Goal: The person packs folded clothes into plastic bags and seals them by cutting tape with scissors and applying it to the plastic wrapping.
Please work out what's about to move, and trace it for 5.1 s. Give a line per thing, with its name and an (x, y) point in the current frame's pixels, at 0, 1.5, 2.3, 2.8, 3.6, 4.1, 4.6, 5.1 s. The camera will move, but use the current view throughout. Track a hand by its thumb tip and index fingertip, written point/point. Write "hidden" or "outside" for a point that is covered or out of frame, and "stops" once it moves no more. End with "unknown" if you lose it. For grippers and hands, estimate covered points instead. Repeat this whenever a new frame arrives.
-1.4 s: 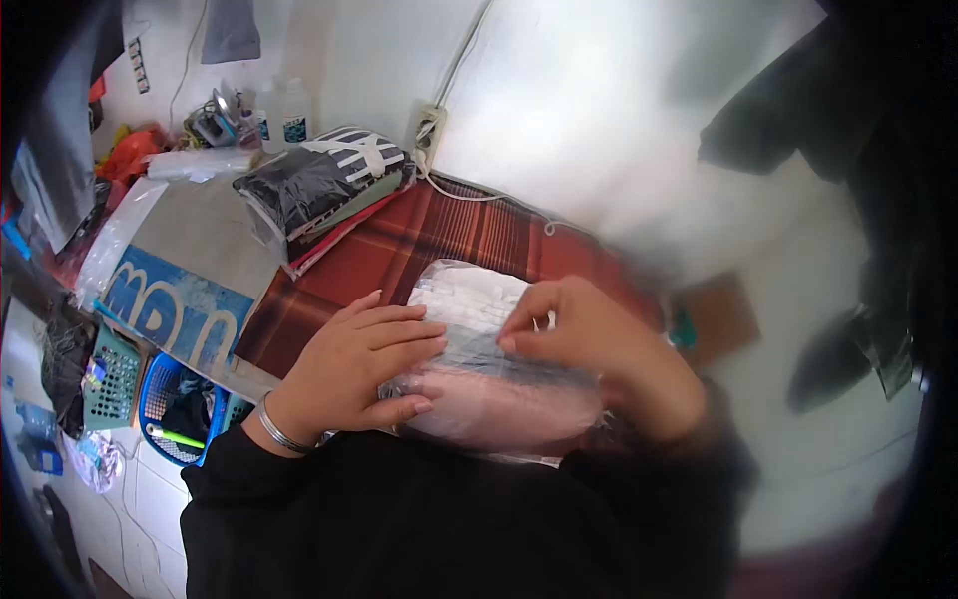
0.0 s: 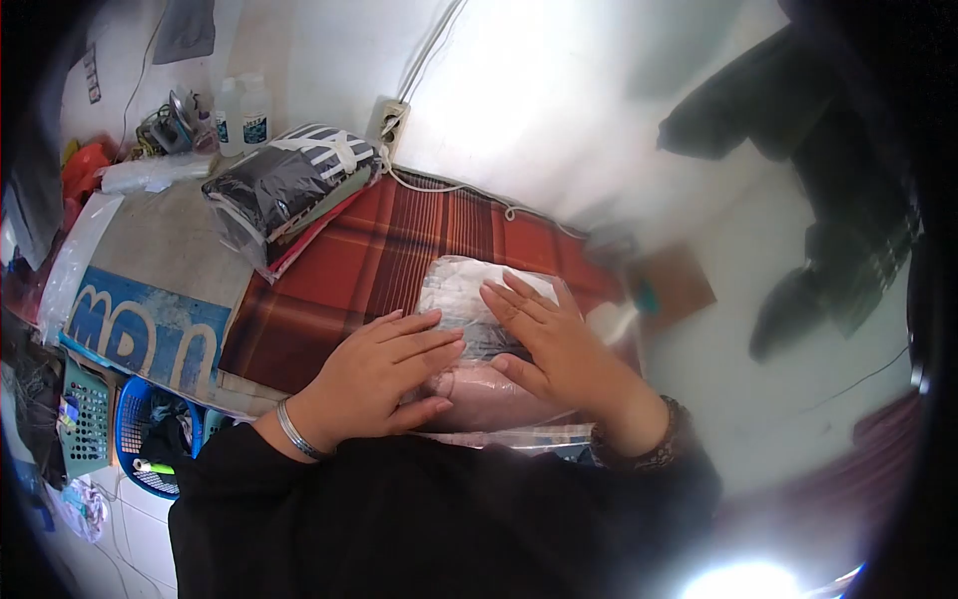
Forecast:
clear plastic bag of folded pink, grey and white clothes: (486, 347) (451, 340) (464, 320) (495, 335) (492, 336) (492, 332) (493, 337) (525, 336)
left hand: (443, 402)/(459, 349) (397, 314)/(421, 330) (411, 292)/(415, 276) (363, 252)/(367, 237) (316, 315)/(328, 306) (568, 419)/(585, 359) (564, 387)/(588, 320) (542, 390)/(563, 339)
right hand: (496, 365)/(488, 291) (516, 310)/(477, 312) (535, 284)/(498, 277) (628, 318)/(601, 330) (609, 316)/(606, 340) (602, 359)/(586, 324) (569, 363)/(573, 325) (600, 406)/(605, 381)

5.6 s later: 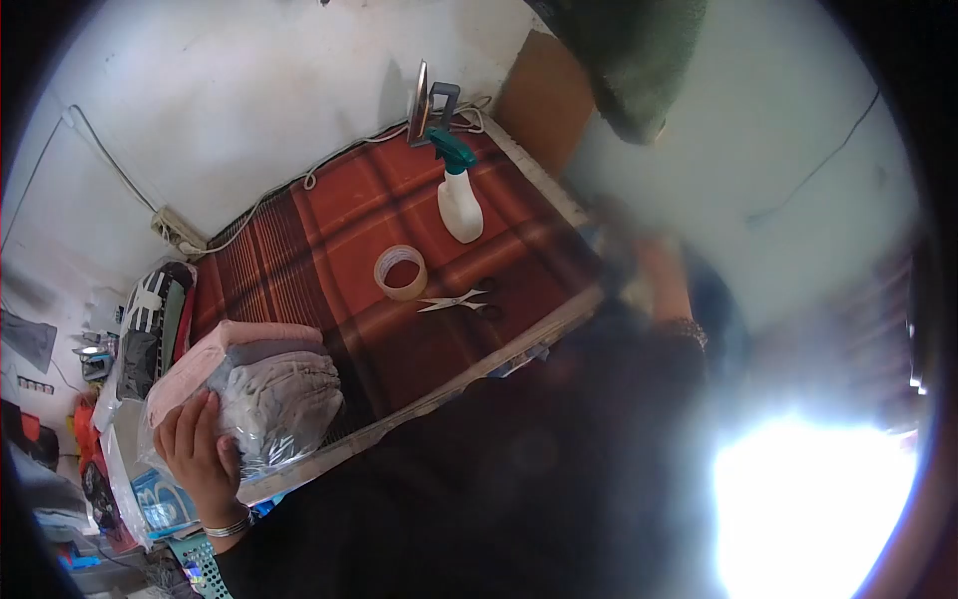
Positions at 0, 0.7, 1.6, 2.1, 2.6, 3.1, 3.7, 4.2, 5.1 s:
clear plastic bag of folded pink, grey and white clothes: (251, 397) (211, 427) (185, 440) (183, 436) (185, 433) (193, 439) (176, 453) (191, 450) (251, 401)
left hand: (226, 431)/(205, 396) (230, 446)/(195, 398) (207, 455)/(163, 406) (205, 451)/(163, 404) (183, 459)/(154, 430) (152, 447)/(159, 419) (134, 460)/(131, 422) (197, 455)/(150, 436) (183, 449)/(165, 440)
right hand: (633, 239)/(639, 241) (633, 228)/(639, 227) (215, 405)/(202, 383) (209, 396)/(165, 352) (196, 392)/(160, 347) (219, 472)/(174, 435) (203, 501)/(164, 467) (220, 429)/(190, 413) (606, 237)/(615, 244)

